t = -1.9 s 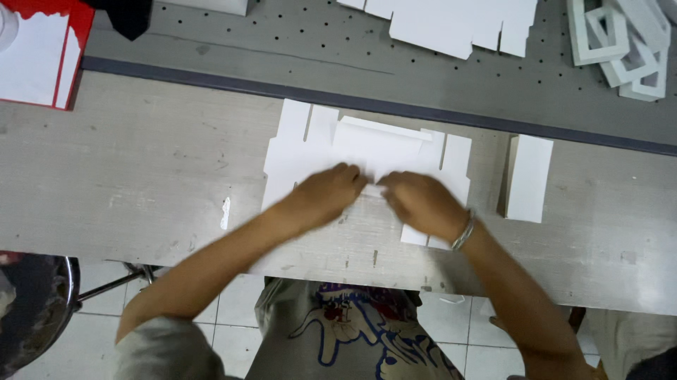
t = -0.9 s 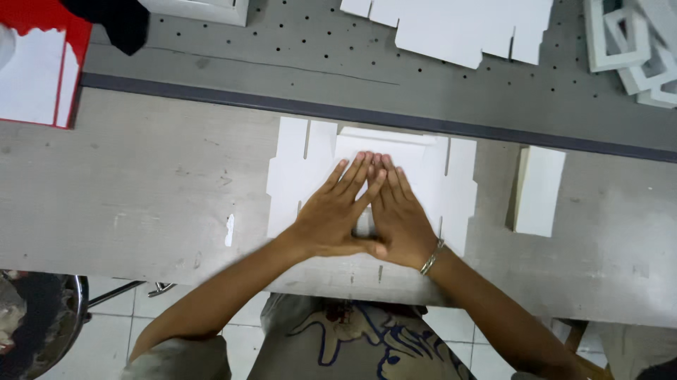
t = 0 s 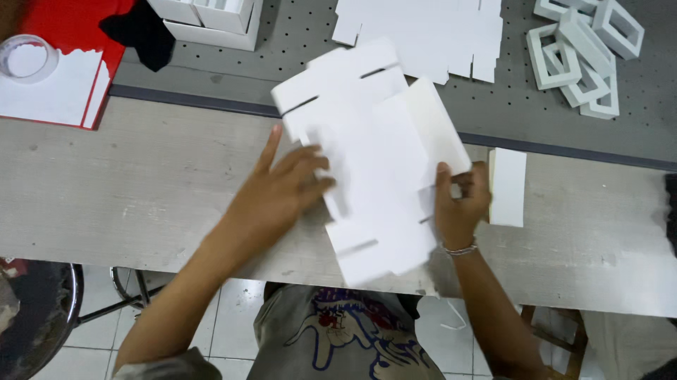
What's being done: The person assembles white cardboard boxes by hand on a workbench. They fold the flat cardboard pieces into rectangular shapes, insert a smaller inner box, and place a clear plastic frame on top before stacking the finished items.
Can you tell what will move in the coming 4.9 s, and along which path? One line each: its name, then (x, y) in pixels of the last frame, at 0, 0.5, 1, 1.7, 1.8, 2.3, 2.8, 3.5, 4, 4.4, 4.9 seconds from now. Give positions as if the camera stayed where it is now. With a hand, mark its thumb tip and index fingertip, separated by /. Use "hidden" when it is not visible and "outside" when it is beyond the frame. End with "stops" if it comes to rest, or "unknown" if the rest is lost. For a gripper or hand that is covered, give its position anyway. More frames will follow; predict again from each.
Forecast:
white cardboard box blank: (365, 164) (364, 179) (375, 184) (378, 168) (379, 164) (373, 163) (379, 160) (378, 152) (385, 145) stops
left hand: (301, 195)/(334, 184) (318, 206)/(329, 198) (323, 257)/(342, 230) (338, 205)/(327, 198) (339, 194)/(331, 163) (356, 231)/(372, 212) (352, 198)/(364, 166) (341, 224)/(348, 217) (355, 208)/(366, 199) (364, 262)/(370, 200) (365, 204)/(367, 188)
right hand: (442, 165)/(453, 170) (361, 291)/(356, 236) (375, 255)/(369, 214) (404, 218)/(421, 190) (400, 209)/(438, 180) (389, 228)/(378, 208) (373, 228)/(373, 199) (388, 236)/(379, 219) (385, 206)/(385, 205) (369, 237)/(369, 204) (381, 216)/(378, 190)

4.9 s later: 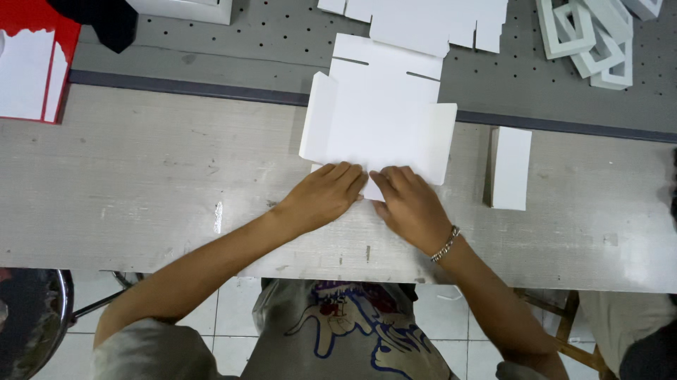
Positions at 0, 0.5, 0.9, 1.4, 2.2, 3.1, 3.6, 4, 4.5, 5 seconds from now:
white cardboard box blank: (379, 127) (377, 121) (375, 116) (375, 121) (334, 145) (340, 145) (339, 144) (341, 148) (330, 162) (337, 194)
left hand: (359, 194)/(362, 177) (356, 159)/(372, 138) (370, 157)/(375, 120) (377, 158)/(363, 101) (282, 191)/(290, 166) (277, 177)/(270, 176) (283, 178)/(276, 147) (286, 182)/(275, 139) (258, 162)/(227, 125) (267, 190)/(259, 165)
right hand: (376, 204)/(373, 177) (380, 161)/(383, 136) (354, 180)/(374, 126) (332, 183)/(346, 117) (292, 229)/(284, 192) (298, 172)/(308, 169) (295, 175)/(294, 161) (293, 170)/(298, 143) (297, 195)/(285, 193) (305, 241)/(285, 235)

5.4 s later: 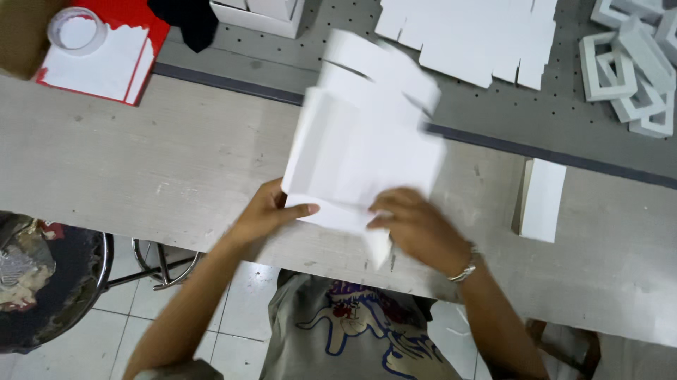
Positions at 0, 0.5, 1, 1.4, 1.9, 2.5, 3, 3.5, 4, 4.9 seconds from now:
white cardboard box blank: (365, 153) (323, 174) (326, 176) (325, 174) (326, 170) (328, 166) (385, 165) (401, 193) (409, 176) (402, 172)
left hand: (315, 211)/(318, 182) (396, 233)/(390, 245) (356, 184)/(370, 182) (372, 203)/(369, 192) (369, 195)/(376, 184) (366, 205)/(378, 166) (302, 174)/(307, 144) (366, 287)/(378, 252) (376, 241)/(382, 226) (393, 207)/(405, 176)
right hand: (388, 227)/(371, 229) (386, 226)/(380, 207) (397, 215)/(384, 201) (389, 197)/(384, 190) (383, 193)/(377, 190) (387, 201)/(417, 158) (473, 145)/(506, 110) (382, 293)/(380, 246) (435, 249)/(417, 224) (401, 210)/(407, 176)

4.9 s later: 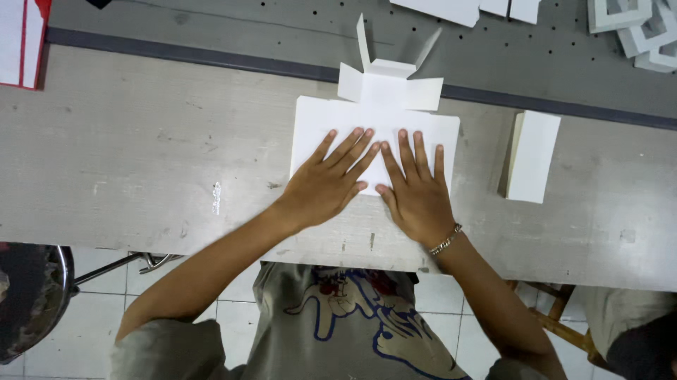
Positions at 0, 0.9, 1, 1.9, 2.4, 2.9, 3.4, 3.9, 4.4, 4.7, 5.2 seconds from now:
white cardboard box blank: (376, 142) (388, 124) (389, 118) (387, 109) (389, 112) (384, 107) (381, 113) (368, 115) (359, 122) stops
left hand: (367, 185)/(379, 147) (357, 186)/(357, 176) (358, 178)/(364, 156) (361, 183)/(366, 159) (364, 152)/(378, 126) (384, 164)/(386, 101) (372, 167)/(376, 125) (312, 157)/(312, 136) (294, 160)/(295, 156) (294, 157)/(290, 154) (299, 142)/(298, 113)
right hand: (377, 185)/(381, 146) (393, 195)/(393, 181) (390, 181)/(407, 164) (379, 193)/(381, 159) (394, 157)/(395, 125) (353, 183)/(389, 112) (365, 182)/(372, 129) (339, 183)/(316, 154) (332, 171)/(320, 153) (320, 153)/(328, 149) (314, 149)/(314, 132)

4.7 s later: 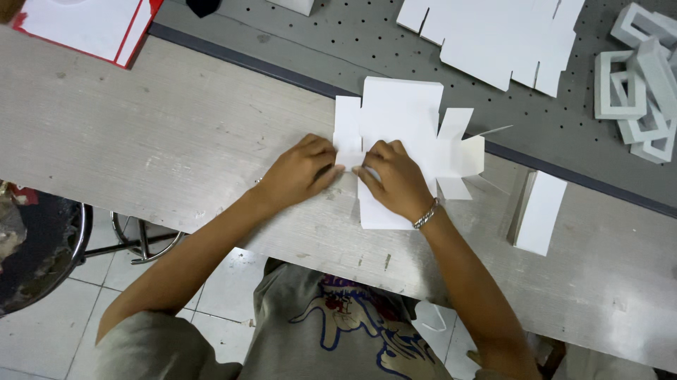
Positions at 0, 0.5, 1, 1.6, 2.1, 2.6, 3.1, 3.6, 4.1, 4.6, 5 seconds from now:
white cardboard box blank: (401, 153) (401, 152) (406, 155) (389, 157) (403, 151) (416, 173) (417, 186) (401, 149) stops
left hand: (340, 169)/(335, 167) (347, 158)/(351, 134) (352, 147)/(353, 134) (329, 142)/(324, 95) (341, 196)/(342, 187) (377, 245)/(374, 240) (402, 218)/(423, 209) (408, 205)/(433, 188) (418, 205)/(429, 190) (421, 198)/(425, 186) (424, 202)/(433, 188)
right hand: (360, 172)/(366, 171) (355, 168)/(358, 154) (328, 199)/(345, 157) (358, 212)/(333, 203) (385, 230)/(375, 225) (399, 240)/(393, 223) (417, 261)/(398, 255) (434, 222)/(433, 200) (443, 211)/(435, 194) (443, 181)/(448, 181) (419, 207)/(437, 181)

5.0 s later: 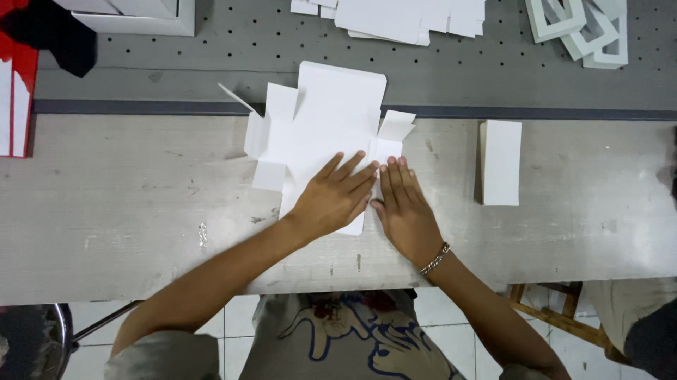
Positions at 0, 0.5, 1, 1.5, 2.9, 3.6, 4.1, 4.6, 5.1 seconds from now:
white cardboard box blank: (330, 148) (329, 146) (333, 154) (338, 166) (335, 168) (338, 159) (338, 151) (337, 148) (341, 159)
left hand: (372, 194)/(377, 178) (188, 147)/(197, 135) (271, 195)/(288, 186) (317, 181)/(321, 178) (317, 184)/(329, 186) (284, 193)/(327, 183) (294, 189)/(314, 162) (297, 190)/(304, 172) (301, 200)/(312, 203)
right hand: (371, 199)/(380, 168) (396, 184)/(413, 173) (392, 187)/(383, 178) (357, 184)/(356, 183) (354, 187)/(345, 186) (375, 209)/(345, 185) (372, 183)/(372, 162) (367, 186)/(391, 164) (383, 204)/(364, 202)

